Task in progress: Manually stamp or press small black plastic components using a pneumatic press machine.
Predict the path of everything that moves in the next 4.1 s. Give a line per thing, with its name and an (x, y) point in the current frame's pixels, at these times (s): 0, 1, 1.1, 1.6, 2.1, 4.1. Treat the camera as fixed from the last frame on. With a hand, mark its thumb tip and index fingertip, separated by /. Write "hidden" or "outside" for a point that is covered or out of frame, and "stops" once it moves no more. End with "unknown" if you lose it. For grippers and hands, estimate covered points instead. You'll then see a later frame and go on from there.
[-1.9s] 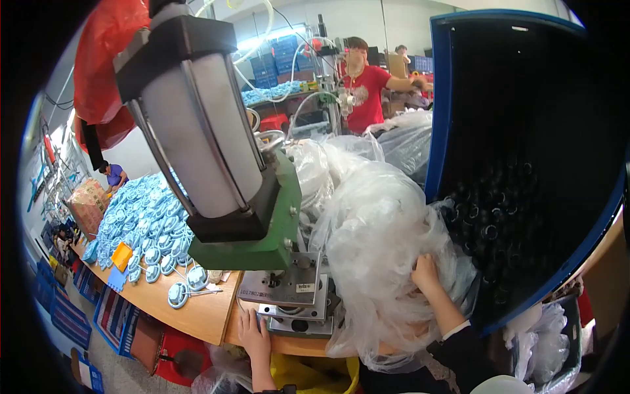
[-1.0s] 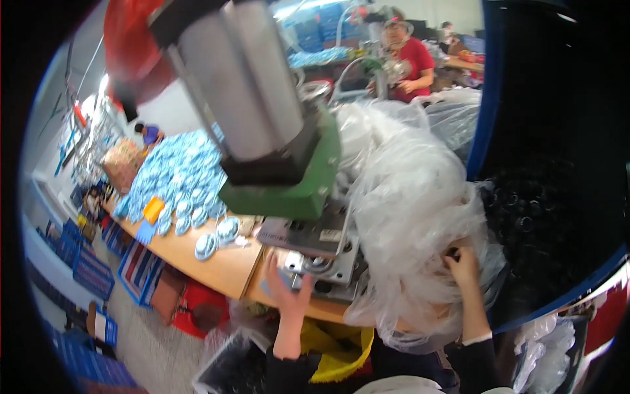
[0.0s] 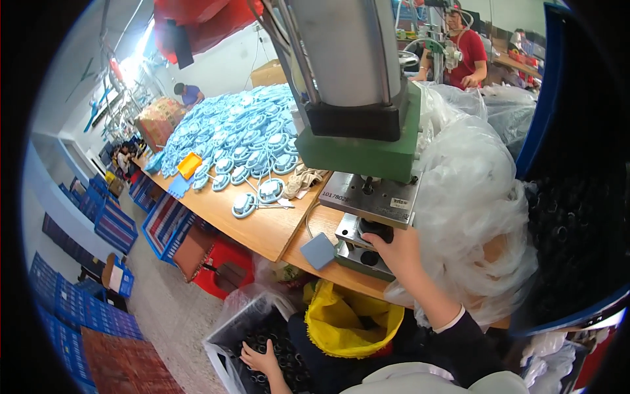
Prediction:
black plastic cap: (375, 230) hidden hidden hidden (312, 289) hidden
black plastic cap: hidden hidden hidden hidden (538, 259) (323, 225)
left hand: (268, 342)/(243, 343) (321, 245)/(312, 236) (317, 245)/(308, 235) (308, 263)/(294, 251) (318, 288)/(312, 280) (306, 242)/(303, 233)
right hand: (369, 235)/(379, 216) (479, 277)/(504, 255) (482, 274)/(495, 257) (507, 265)/(521, 255) (531, 256)/(546, 249) (514, 268)/(532, 263)

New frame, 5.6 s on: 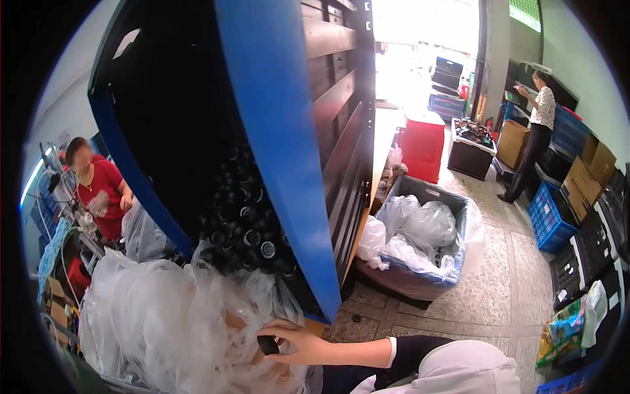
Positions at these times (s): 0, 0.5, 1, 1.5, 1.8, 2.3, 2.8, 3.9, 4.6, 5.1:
black plastic cap: (268, 345) (283, 379) outside outside outside outside hidden hidden outside hidden
black plastic cap: hidden hidden hidden hidden hidden hidden hidden (244, 305) outside outside
left hand: (196, 360)/(185, 357) outside outside outside outside outside outside outside outside outside
right hand: (270, 357)/(259, 333) outside/(245, 389) outside outside outside/(214, 392) (261, 302)/(261, 280) (255, 276)/(263, 244) (255, 310)/(256, 296) outside outside

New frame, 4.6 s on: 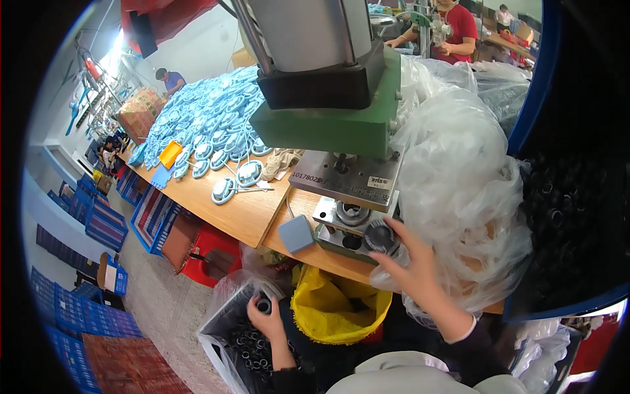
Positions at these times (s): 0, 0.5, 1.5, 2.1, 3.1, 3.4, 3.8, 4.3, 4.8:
black plastic cap: (381, 237) (359, 211) (359, 211) hidden hidden hidden (321, 250) (263, 301) hidden
black plastic cap: hidden hidden hidden (526, 243) (486, 248) (481, 264) (399, 256) (352, 207) (351, 216)
left hand: (278, 300)/(255, 297) (295, 274)/(281, 263) (309, 210)/(296, 195) (309, 215)/(302, 205) (341, 215)/(322, 192) (364, 196)/(347, 184) (332, 239)/(313, 233) (275, 296)/(254, 296) (316, 209)/(307, 196)
right hand: (379, 255)/(392, 222) (358, 239)/(374, 204) (523, 240)/(541, 235) (525, 244)/(543, 240) (491, 258)/(504, 249) (481, 273)/(493, 263) (395, 279)/(412, 246) (354, 218)/(364, 196) (500, 265)/(519, 253)

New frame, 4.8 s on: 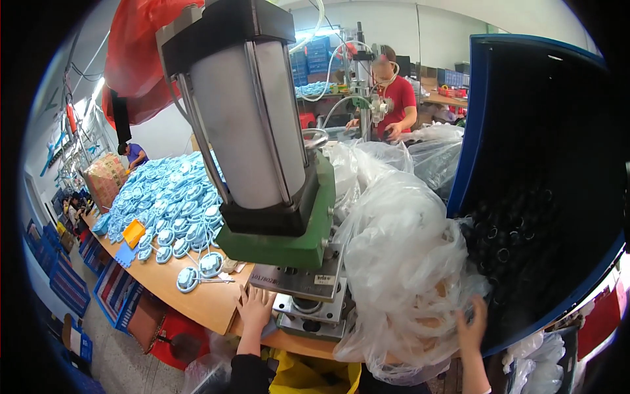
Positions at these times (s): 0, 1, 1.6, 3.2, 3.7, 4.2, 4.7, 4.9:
black plastic cap: hidden (486, 300) (488, 295) (324, 289) (322, 290) (319, 292) (317, 293) (267, 356)
left hand: (273, 299)/(263, 287) (264, 299)/(251, 286) (319, 289)/(304, 279) unknown
right hand: (455, 315)/(472, 299) (482, 308)/(496, 300) (480, 299)/(495, 290) unknown

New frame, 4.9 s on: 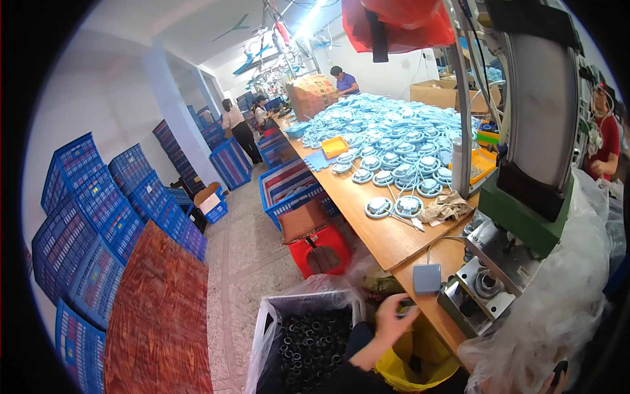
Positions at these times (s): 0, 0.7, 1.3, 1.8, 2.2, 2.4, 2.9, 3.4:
black plastic cap: (559, 372) (502, 306) hidden hidden hidden hidden (460, 273) (316, 313)
black plastic cap: hidden hidden hidden hidden hidden hidden (569, 385) (496, 319)
left hand: (414, 308)/(405, 298) (411, 285)/(407, 270) (437, 274)/(433, 259) (427, 269)/(427, 254) (432, 273)/(431, 257) (465, 268)/(462, 243) (475, 269)/(467, 257) (329, 316)/(307, 309)
right hand: (555, 372)/(561, 368) (488, 317)/(513, 298) (491, 335)/(516, 319) outside outside (551, 391)/(564, 393) (561, 384)/(571, 381) (487, 335)/(511, 315)

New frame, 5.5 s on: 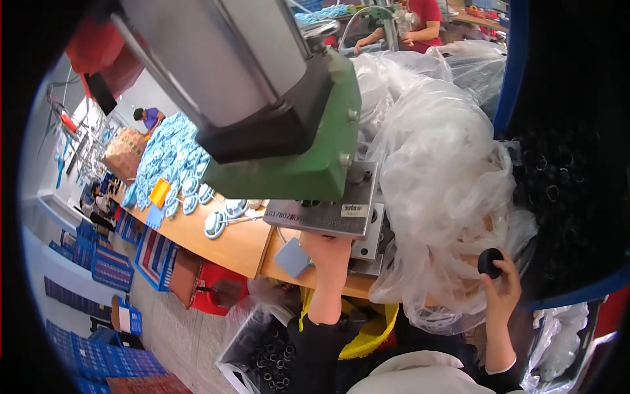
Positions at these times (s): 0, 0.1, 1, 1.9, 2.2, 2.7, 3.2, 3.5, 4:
black plastic cap: (490, 263) (474, 264) (344, 235) (336, 238) (333, 239) (306, 281) hidden hidden hidden
black plastic cap: hidden hidden hidden (531, 219) (499, 247) (366, 247) (339, 236) (339, 236) hidden
left hand: (353, 217)/(330, 206) (348, 221)/(330, 212) (281, 304)/(266, 299) (304, 249)/(288, 234) (345, 229)/(325, 210) (316, 274)/(296, 269) (293, 296)/(273, 290) (304, 247)/(303, 240) (319, 241)/(315, 230)
right hand: (480, 274)/(494, 262) (463, 282)/(480, 267) (352, 264)/(369, 223) (519, 218)/(531, 213) (493, 259)/(509, 242) (363, 264)/(372, 230) (352, 258)/(364, 223) (503, 216)/(515, 206) (541, 198)/(542, 200)

